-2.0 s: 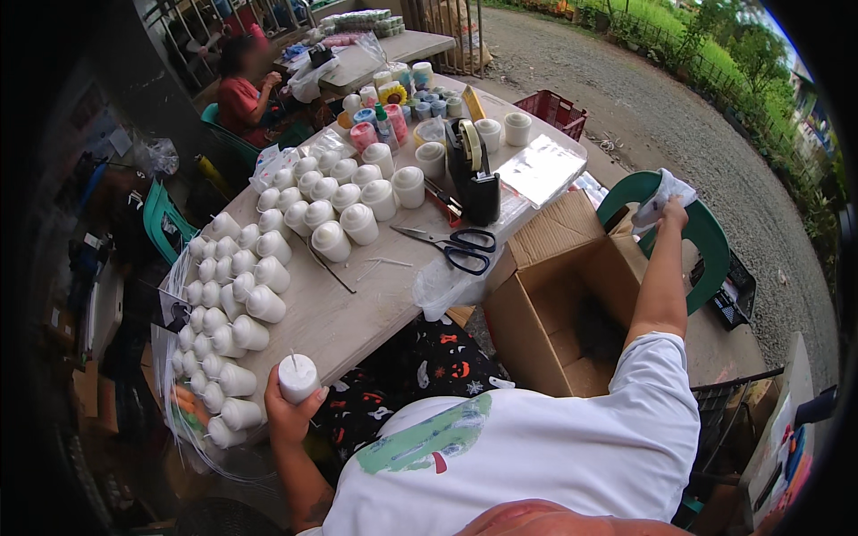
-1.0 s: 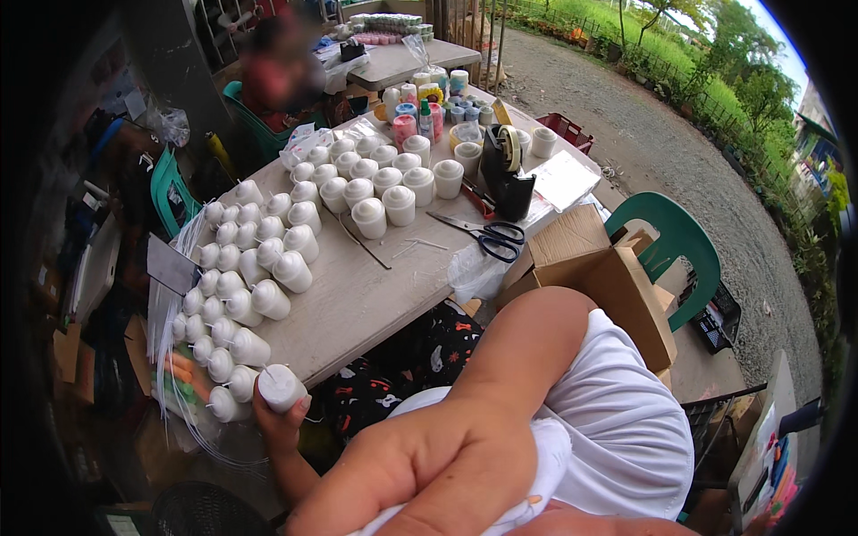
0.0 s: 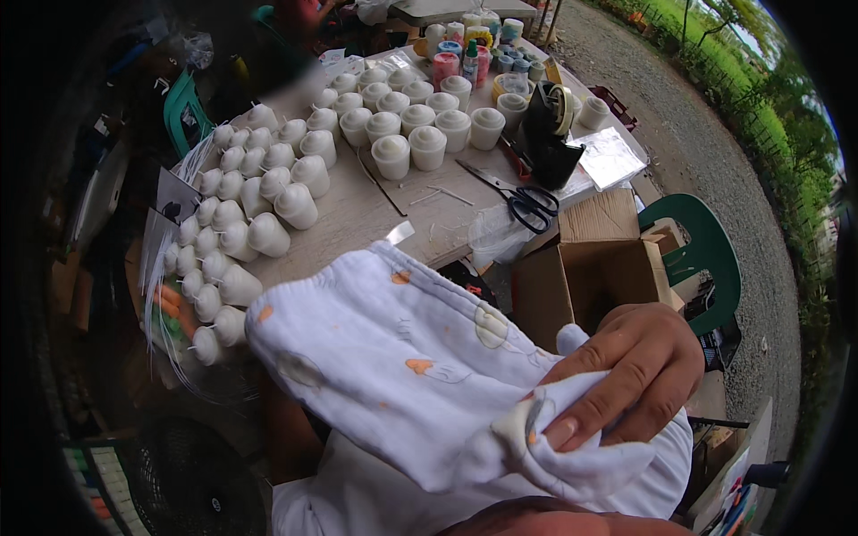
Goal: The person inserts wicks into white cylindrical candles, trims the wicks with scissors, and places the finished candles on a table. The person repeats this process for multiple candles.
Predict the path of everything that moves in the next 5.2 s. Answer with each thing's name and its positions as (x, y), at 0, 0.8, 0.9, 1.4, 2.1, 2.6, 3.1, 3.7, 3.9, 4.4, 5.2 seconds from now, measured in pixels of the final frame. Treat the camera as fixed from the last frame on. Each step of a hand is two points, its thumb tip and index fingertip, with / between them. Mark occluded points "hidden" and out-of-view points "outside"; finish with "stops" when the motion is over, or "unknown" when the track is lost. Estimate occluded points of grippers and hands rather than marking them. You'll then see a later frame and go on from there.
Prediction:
white patterned cloth: (422, 368) (697, 256) (702, 259) (691, 258) stops
white cylindrical candle: hidden (329, 293) (331, 290) (350, 282) (360, 292) (369, 299) (371, 307) (351, 307) (351, 307) (351, 309) (363, 312)
long white wick string: hidden (335, 274) (336, 270) (360, 258) (356, 269) (365, 277) (364, 289) (372, 294) (374, 293) (372, 295) (375, 301)
left hand: (315, 339)/(296, 304) (354, 318)/(333, 275) (354, 313)/(335, 273) (376, 303)/(354, 267) unknown
right hand: (635, 439)/(613, 442) (696, 275)/(706, 277) (701, 280)/(712, 285) (404, 248)/(392, 235) (368, 286)/(374, 283) (380, 271)/(352, 266) (366, 287)/(352, 285) (389, 311)/(373, 298) (401, 313)/(376, 298) (390, 328)/(388, 311) (380, 310)/(367, 301)

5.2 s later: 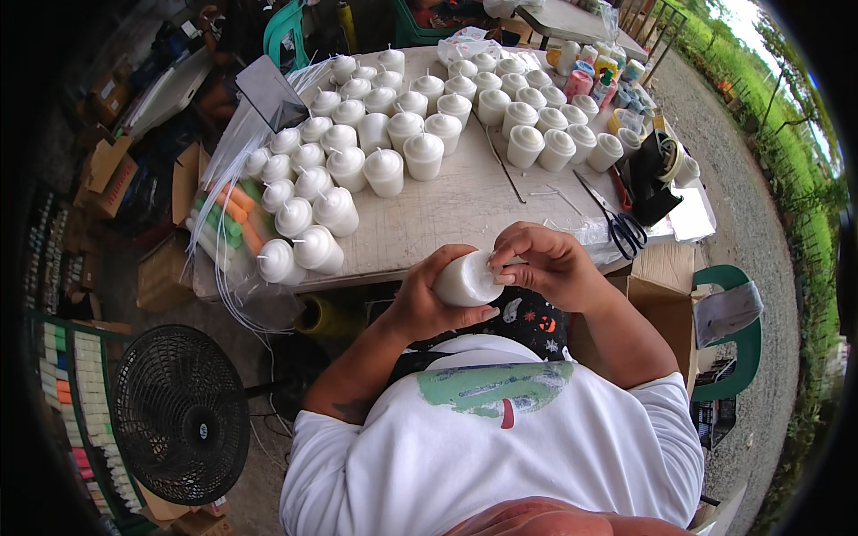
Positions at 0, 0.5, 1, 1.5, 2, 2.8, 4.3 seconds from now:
white cylindrical candle: (468, 279) (474, 285) (468, 289) (465, 265) (485, 258) (472, 264) (451, 217)
dark-handled scissors: (613, 220) (613, 220) (613, 220) (611, 219) (599, 247) (629, 270) (559, 281)
long white wick string: (492, 269) (492, 279) (480, 286) (469, 264) (506, 256) (478, 263) hidden
left hand: (491, 317)/(477, 257) (496, 322)/(483, 262) (491, 313)/(482, 263) (487, 290)/(474, 249) (503, 279)/(491, 236) (485, 282)/(474, 242) (440, 248)/(434, 192)
right hand: (502, 279)/(496, 267) (495, 283)/(496, 278) (486, 287)/(488, 286) (628, 242)/(627, 224) (545, 294)/(545, 255) (569, 302)/(576, 283) (562, 309)/(539, 307)

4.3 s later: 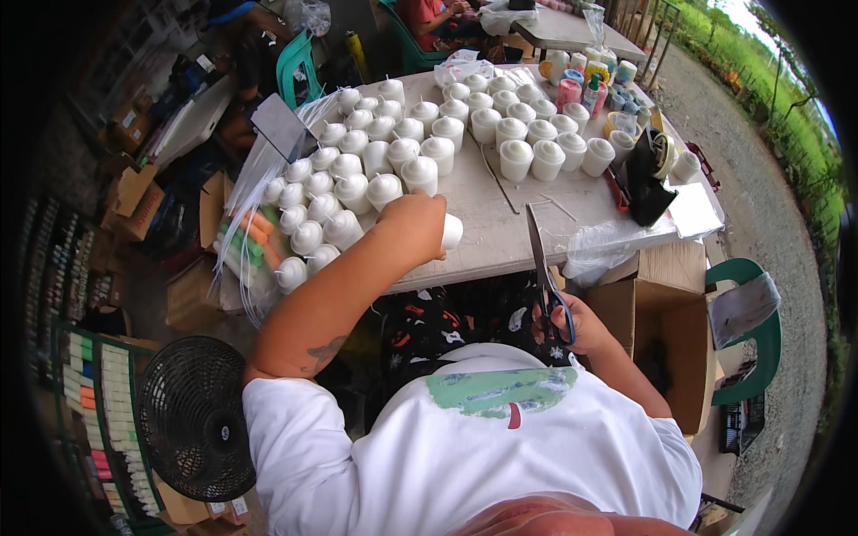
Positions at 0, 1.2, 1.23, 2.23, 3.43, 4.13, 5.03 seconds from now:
white cylindrical candle: (448, 232) (487, 213) (487, 213) (389, 222) stops
dark-handled scissors: (546, 284) (506, 245) (506, 244) (599, 217) (611, 222) stops
long white wick string: hidden (460, 206) (458, 204) hidden (383, 248) (586, 254) (632, 311)
left hand: (439, 261)/(431, 210) (453, 207)/(456, 214) (454, 205)/(456, 213) (406, 240)/(369, 196) (384, 265)/(406, 265) (453, 311)/(461, 315) (473, 151)/(464, 132)
right hand: (555, 312)/(536, 312) (516, 250)/(490, 282) (515, 248)/(491, 281) (611, 232)/(613, 212) (385, 159)/(376, 144) (733, 218)/(729, 187) (753, 247)/(760, 222)

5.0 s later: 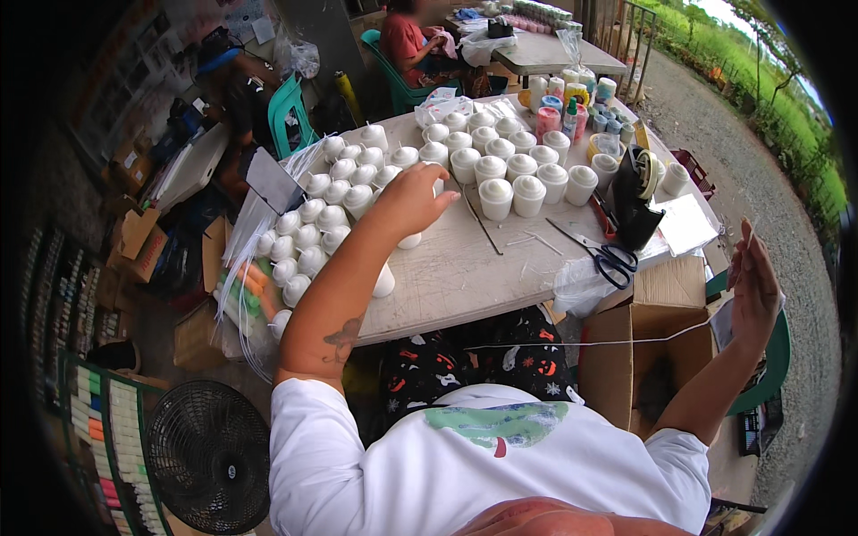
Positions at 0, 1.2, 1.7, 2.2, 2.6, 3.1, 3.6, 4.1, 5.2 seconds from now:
white cylindrical candle: hidden (458, 184) (422, 277) (425, 275) (428, 274) (443, 277) (450, 275) (493, 290) (618, 322)
long white wick string: (623, 342) (560, 257) (477, 301) (479, 299) (481, 298) (476, 292) (495, 291) (431, 272) (520, 338)
left hand: (448, 196)/(438, 177) (414, 151)/(444, 156) (380, 254)/(422, 252) (383, 254)/(421, 250) (386, 254)/(421, 249) (401, 258)/(438, 251) (412, 261)/(440, 248) (437, 273)/(459, 240) (436, 293)/(443, 252)
right hand: (747, 256)/(752, 228) (574, 272)/(570, 260) (499, 314)/(493, 306) (499, 320)/(496, 307) (500, 315)/(499, 304) (490, 305)/(490, 288) (513, 302)/(511, 294) (501, 317)/(510, 251) (624, 336)/(609, 309)

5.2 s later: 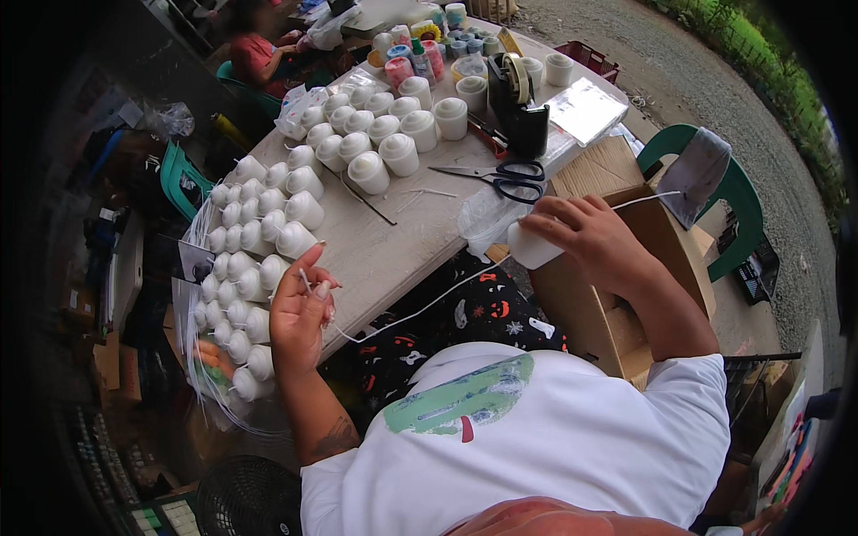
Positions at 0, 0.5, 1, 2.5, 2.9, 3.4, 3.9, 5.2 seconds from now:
white cylindrical candle: (534, 241) (359, 342) (362, 323) (329, 255) stops
long white wick string: (436, 300) (367, 282) (400, 263) (393, 259) (393, 254) (410, 244) (407, 267) (400, 260)
left hand: (335, 295)/(327, 252) (402, 361)/(373, 307) (404, 337)/(376, 294) (396, 276)/(389, 267) (396, 269)/(389, 269) (415, 258)/(414, 250) (403, 260)/(399, 260) (402, 257)/(398, 263)
right hand: (556, 249)/(523, 230) (381, 325)/(348, 327) (411, 256)/(363, 237) (417, 278)/(410, 270) (416, 269)/(402, 259) (430, 244)/(423, 238) (417, 267)/(411, 272) (408, 263)/(403, 267)

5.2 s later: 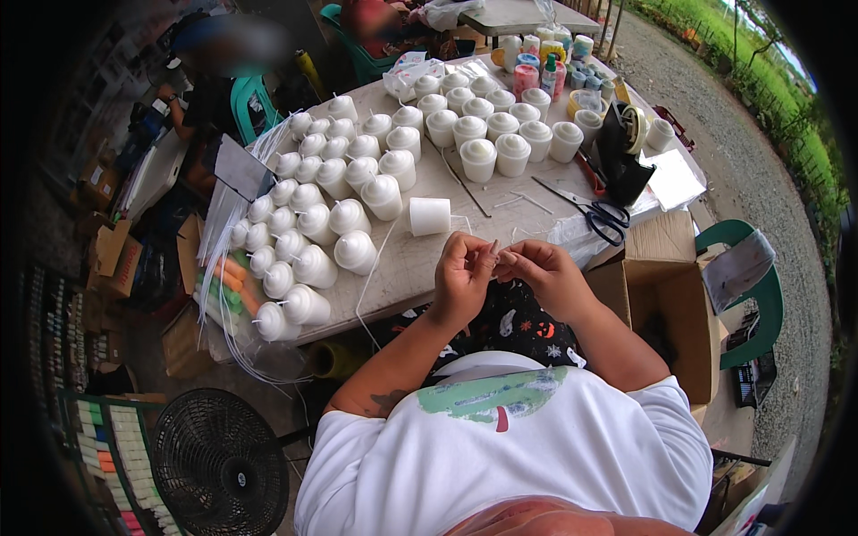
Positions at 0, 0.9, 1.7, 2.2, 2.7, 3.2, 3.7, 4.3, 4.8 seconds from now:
white cylindrical candle: (430, 216) (430, 216) (430, 216) (430, 216) (430, 216) (430, 216) (427, 216) (463, 240) (439, 252)
long white wick string: (493, 252) (493, 254) (493, 256) (495, 261) (494, 259) (492, 253) (482, 257) (507, 315) (477, 301)
left hand: (494, 249)/(486, 254) (495, 248)/(483, 256) (489, 258)/(493, 251) (488, 263)/(495, 257) (487, 260)/(493, 254) (481, 256)/(483, 255) (465, 256)/(466, 232) (480, 261)/(453, 206) (476, 278)/(434, 209)
right hand: (504, 258)/(494, 260) (506, 260)/(494, 262) (508, 247)/(495, 254) (511, 259)/(499, 261) (502, 260)/(498, 260) (509, 268)/(507, 250) (510, 266)/(506, 258) (468, 289)/(466, 247) (485, 314)/(488, 310)

